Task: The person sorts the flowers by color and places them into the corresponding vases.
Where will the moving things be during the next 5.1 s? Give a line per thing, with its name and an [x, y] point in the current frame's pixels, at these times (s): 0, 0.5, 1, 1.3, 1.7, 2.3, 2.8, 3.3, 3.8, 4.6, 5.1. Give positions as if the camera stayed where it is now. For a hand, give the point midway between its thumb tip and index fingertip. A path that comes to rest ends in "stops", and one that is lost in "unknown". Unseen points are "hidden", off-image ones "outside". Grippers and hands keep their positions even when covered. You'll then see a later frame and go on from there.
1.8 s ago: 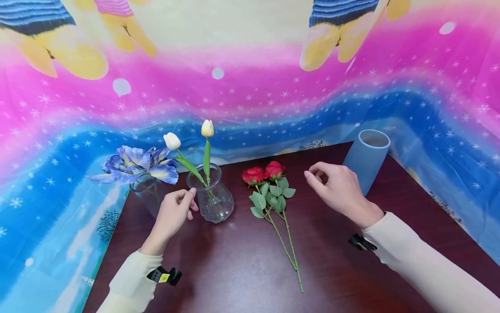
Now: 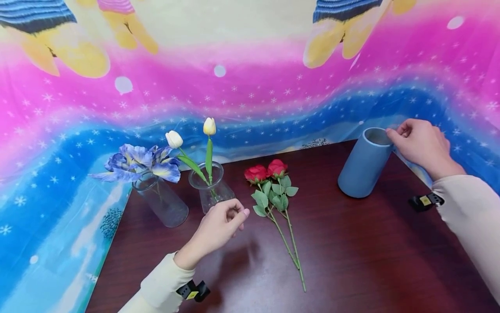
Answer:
blue ceramic vase: [365, 163] [364, 163] [364, 164] [364, 162] [361, 174] [352, 197] stops
left hand: [249, 216] [247, 217] [246, 217] [245, 216] [247, 216] [248, 217] [252, 216] [263, 217] [272, 222] [272, 227] [269, 223]
right hand: [396, 132] [396, 142] [393, 145] [395, 146] [391, 157] [382, 176] stops

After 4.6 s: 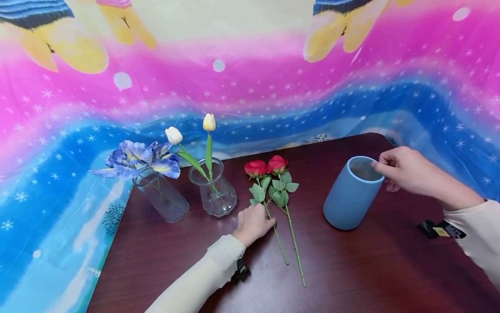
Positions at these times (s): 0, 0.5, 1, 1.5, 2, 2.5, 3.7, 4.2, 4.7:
red rose with leafy stem: [266, 205] [264, 204] [261, 204] [259, 203] [259, 203] [261, 198] [278, 117] [294, 70] [355, 69]
left hand: [272, 223] [270, 220] [267, 222] [266, 222] [267, 220] [270, 219] [296, 157] [319, 110] [367, 110]

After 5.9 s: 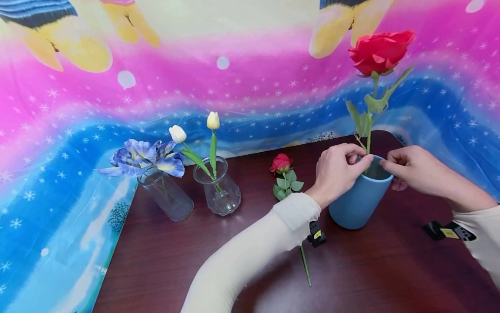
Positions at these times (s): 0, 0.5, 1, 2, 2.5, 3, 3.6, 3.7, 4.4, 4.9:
red rose with leafy stem: [370, 122] [377, 128] [374, 131] [376, 139] stops
left hand: [374, 157] [372, 162] [370, 162] [367, 160] [343, 161] [317, 165] [294, 172] [291, 174] [289, 199] [299, 219]

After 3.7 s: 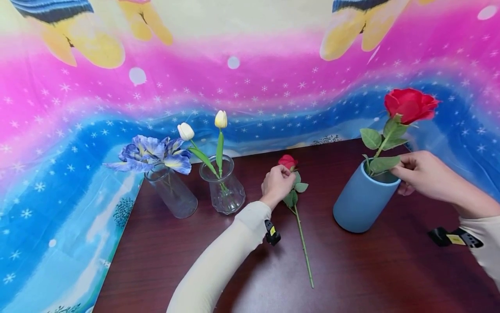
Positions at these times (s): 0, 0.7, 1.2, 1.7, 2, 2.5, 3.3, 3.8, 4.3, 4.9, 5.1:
red rose with leafy stem: [296, 208] [296, 208] [296, 208] [295, 207] [295, 207] [297, 202] [302, 182] [305, 154] [306, 125] [311, 92] [307, 83]
left hand: [296, 176] [293, 200] [303, 220] [301, 222] [299, 221] [299, 218] [308, 203] [312, 179] [317, 156] [324, 131] [325, 121]

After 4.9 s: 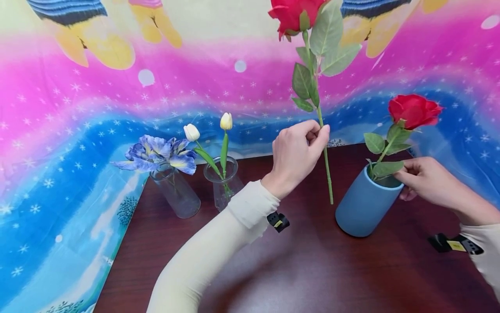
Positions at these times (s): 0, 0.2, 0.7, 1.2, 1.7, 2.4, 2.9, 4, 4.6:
red rose with leafy stem: [316, 96] [313, 87] [334, 67] [352, 76] [363, 92] [367, 115] [361, 126] [364, 129] [359, 134]
left hand: [329, 134] [330, 124] [353, 107] [369, 110] [375, 134] [377, 154] [374, 157] [378, 154] [374, 160]

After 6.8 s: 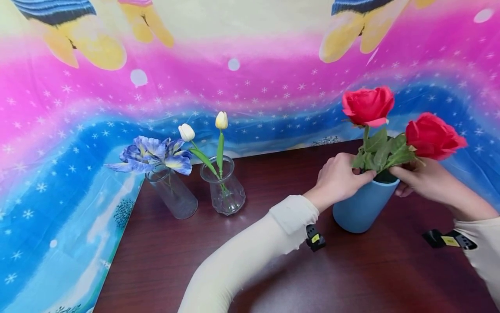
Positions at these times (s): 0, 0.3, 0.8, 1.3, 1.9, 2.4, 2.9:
blue ceramic vase: [365, 197] [365, 197] [365, 197] [366, 197] [366, 196] [361, 190] [357, 181]
left hand: [369, 177] [370, 175] [369, 177] [364, 179] [344, 195] [324, 197] [305, 202]
right hand: [392, 162] [391, 163] [391, 162] [391, 160] [393, 169] [389, 161] [384, 155]

